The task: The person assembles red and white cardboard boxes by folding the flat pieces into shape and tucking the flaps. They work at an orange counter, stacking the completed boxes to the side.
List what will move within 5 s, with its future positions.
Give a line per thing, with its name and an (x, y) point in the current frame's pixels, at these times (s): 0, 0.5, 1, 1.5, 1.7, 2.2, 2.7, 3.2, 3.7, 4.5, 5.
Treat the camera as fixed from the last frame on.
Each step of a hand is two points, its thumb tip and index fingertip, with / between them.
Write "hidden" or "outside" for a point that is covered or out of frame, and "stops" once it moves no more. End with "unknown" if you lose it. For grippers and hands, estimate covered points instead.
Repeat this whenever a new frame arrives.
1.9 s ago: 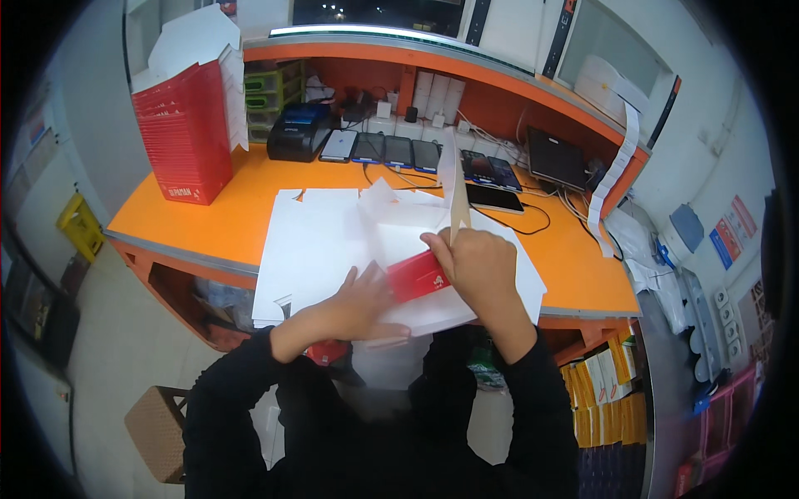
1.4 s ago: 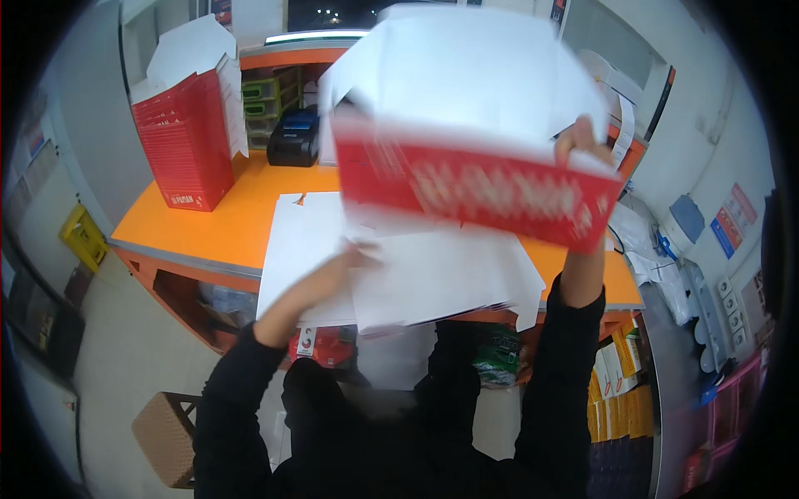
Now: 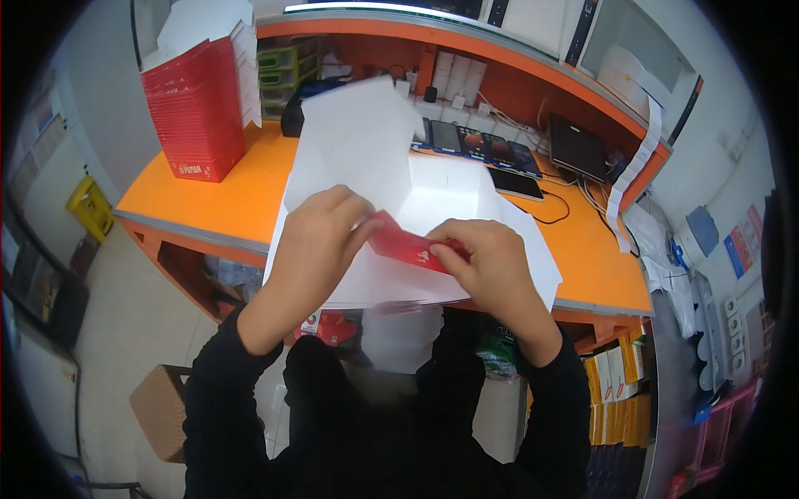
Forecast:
red and white cardboard box: (406, 206) (405, 223) (415, 210) (428, 215) (423, 215) (429, 218) (354, 173) (263, 179) stops
red and white cardboard box: (456, 251) (456, 251) (456, 251) (456, 251) (456, 251) (456, 251) (456, 251) (424, 233) stops
left hand: (373, 229)/(364, 220) (371, 260)/(371, 255) (380, 225)/(375, 223) (412, 243)/(407, 240) (405, 245)/(401, 242) (413, 248)/(410, 247) (335, 217)/(344, 211) (337, 250)/(342, 222) (386, 262)/(386, 247) (357, 262)/(344, 249) (390, 268)/(386, 267)
right hand: (434, 250)/(431, 240) (405, 258)/(407, 257) (470, 276)/(476, 272) (450, 245)/(453, 241) (445, 250)/(444, 246) (445, 253)/(446, 245) (452, 281)/(461, 251) (434, 290)/(432, 284) (449, 268)/(445, 262) (441, 248)/(437, 250) (444, 250)/(436, 239)

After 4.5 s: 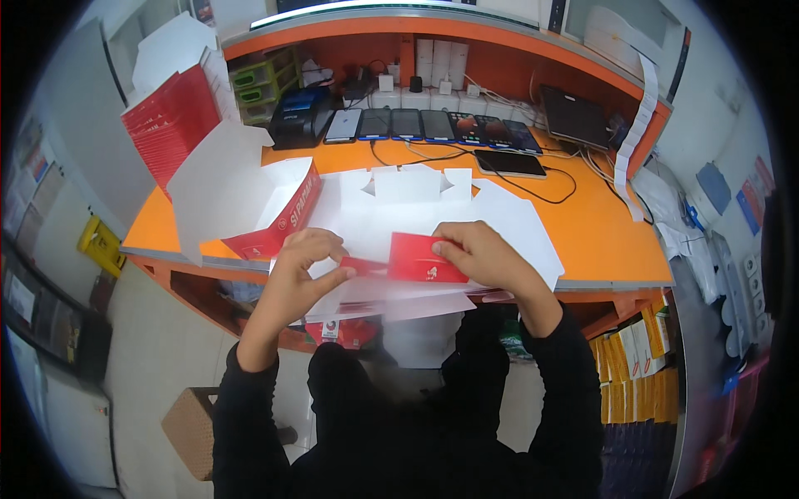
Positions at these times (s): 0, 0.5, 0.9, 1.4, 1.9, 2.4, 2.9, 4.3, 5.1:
red and white cardboard box: (418, 237) (418, 232) (422, 216) (407, 214) (467, 179) (462, 221) (421, 230) (443, 222) (480, 219)
left hand: (353, 271)/(339, 259) (391, 271)/(388, 270) (380, 223)/(371, 243) (388, 246)/(382, 252) (381, 246)/(378, 226) (327, 173)/(356, 169) (359, 254)/(310, 206) (431, 278)/(438, 270) (472, 277)/(475, 274)
right hand: (439, 245)/(436, 247) (438, 249)/(429, 238) (484, 231)/(507, 201) (413, 246)/(419, 231) (520, 167)/(522, 186) (572, 170)/(556, 184) (393, 313)/(415, 291) (477, 255)/(478, 240) (506, 269)/(505, 268)

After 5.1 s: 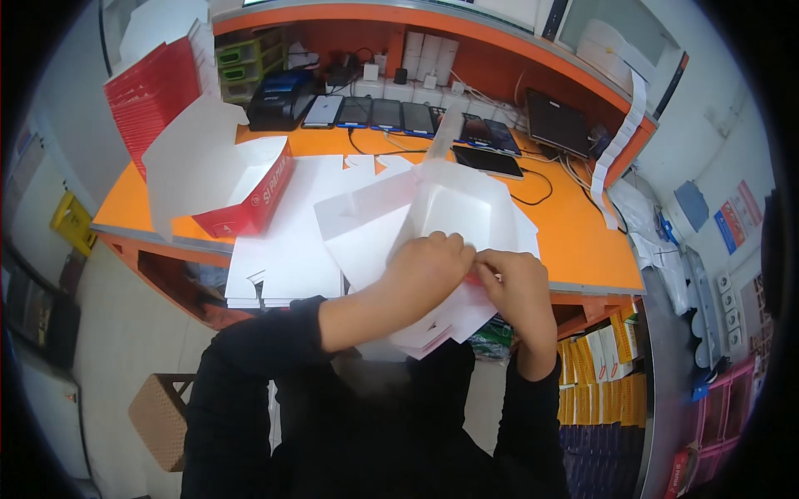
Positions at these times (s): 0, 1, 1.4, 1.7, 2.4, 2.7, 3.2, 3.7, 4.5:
red and white cardboard box: (456, 212) (458, 187) (203, 143) (214, 155) stops
red and white cardboard box: (375, 243) (375, 243) (375, 243) (375, 243) (397, 237) (397, 233) (399, 233) (391, 229) (409, 221)
left hand: (443, 271)/(447, 268) (343, 231)/(337, 198) (241, 233)/(242, 222) (246, 260)/(242, 227) (357, 319)/(358, 285) (400, 337)/(405, 309) (326, 254)/(315, 236) (390, 290)/(387, 280) (357, 222)/(347, 238)
right hand: (478, 265)/(477, 263) (465, 246)/(456, 229) (204, 207)/(200, 185) (252, 187)/(233, 162) (441, 305)/(429, 277) (433, 278)/(423, 273) (433, 248)/(428, 245) (403, 269)/(399, 271) (472, 230)/(482, 212)

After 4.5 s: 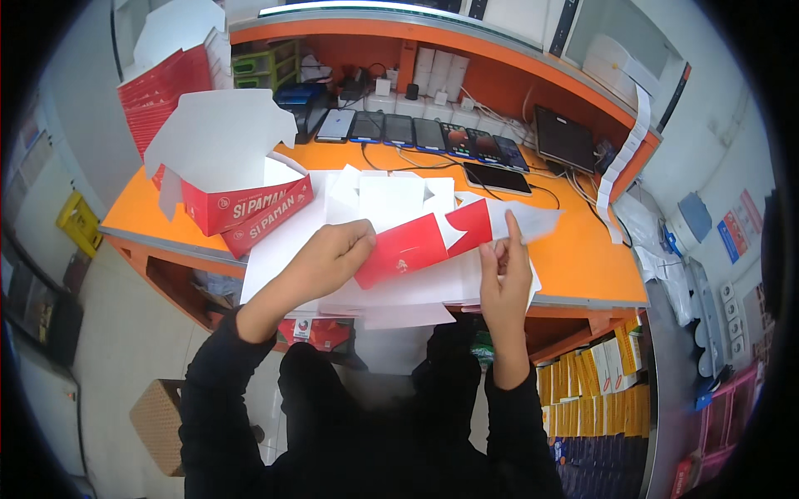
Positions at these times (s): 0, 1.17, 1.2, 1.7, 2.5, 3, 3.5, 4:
red and white cardboard box: (422, 237) (513, 192) (513, 192) (439, 224) (406, 227) (395, 223) (410, 222) (410, 218)
left hand: (372, 238)/(362, 253) (350, 229)/(339, 213) (352, 229)/(339, 212) (333, 185)/(357, 194) (374, 288)/(384, 274) (362, 259)/(362, 252) (384, 264)/(390, 262) (397, 274)/(410, 258)
right hand: (483, 247)/(493, 229) (594, 202)/(567, 220) (602, 201)/(574, 218) (543, 181)/(513, 197) (423, 290)/(424, 282) (428, 278)/(422, 275) (458, 295)/(456, 276) (425, 279)/(421, 253)

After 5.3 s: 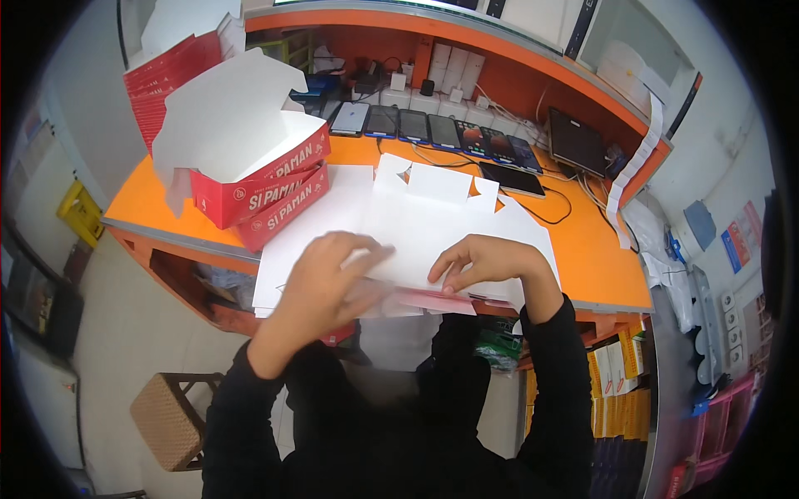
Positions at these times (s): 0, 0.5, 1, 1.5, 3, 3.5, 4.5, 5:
red and white cardboard box: (431, 240) (427, 239) (440, 248) (466, 247) (593, 174) (436, 201) (438, 222) (442, 224)
left hand: (382, 291)/(389, 255) (402, 300)/(397, 262) (433, 281)/(431, 271) (433, 253)/(416, 263) (357, 215)/(362, 213) (358, 207)/(344, 179) (418, 273)/(416, 268) (422, 275)/(425, 271)
right hand: (447, 294)/(438, 284) (484, 261)/(473, 254) (458, 279)/(449, 277) (468, 318)/(468, 311) (645, 227)/(628, 222) (560, 182)/(533, 176) (449, 276)/(441, 277) (491, 302)/(497, 288)

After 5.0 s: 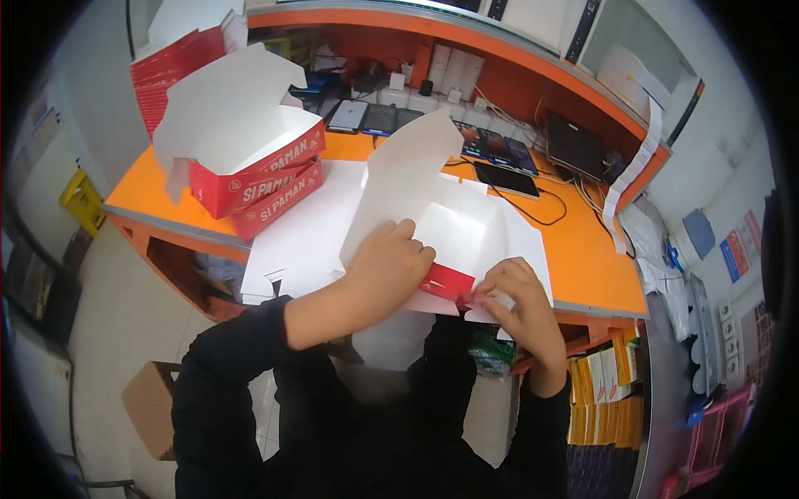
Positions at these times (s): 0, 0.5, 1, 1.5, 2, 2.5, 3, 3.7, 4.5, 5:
red and white cardboard box: (431, 218) (432, 218) (434, 216) (440, 171) (240, 94) (241, 101) stops
red and white cardboard box: (361, 241) (361, 241) (361, 241) (361, 241) (361, 241) (397, 233) (424, 239) (433, 241) (470, 266) (405, 237)
left hand: (410, 269)/(413, 265) (417, 267)/(419, 264) (426, 271)/(427, 269) (394, 336)/(404, 307) (362, 298)/(362, 261) (356, 287)/(357, 284) (414, 296)/(414, 288) (413, 281)/(404, 286) (343, 202)/(348, 188) (347, 256)/(339, 215)
right hand: (478, 298)/(484, 285) (465, 275)/(466, 269) (453, 278)/(454, 269) (459, 246)/(445, 243) (250, 151)/(230, 132) (446, 277)/(444, 279) (443, 291)/(443, 275) (467, 282)/(487, 260) (569, 288)/(543, 306) (427, 327)/(432, 307)

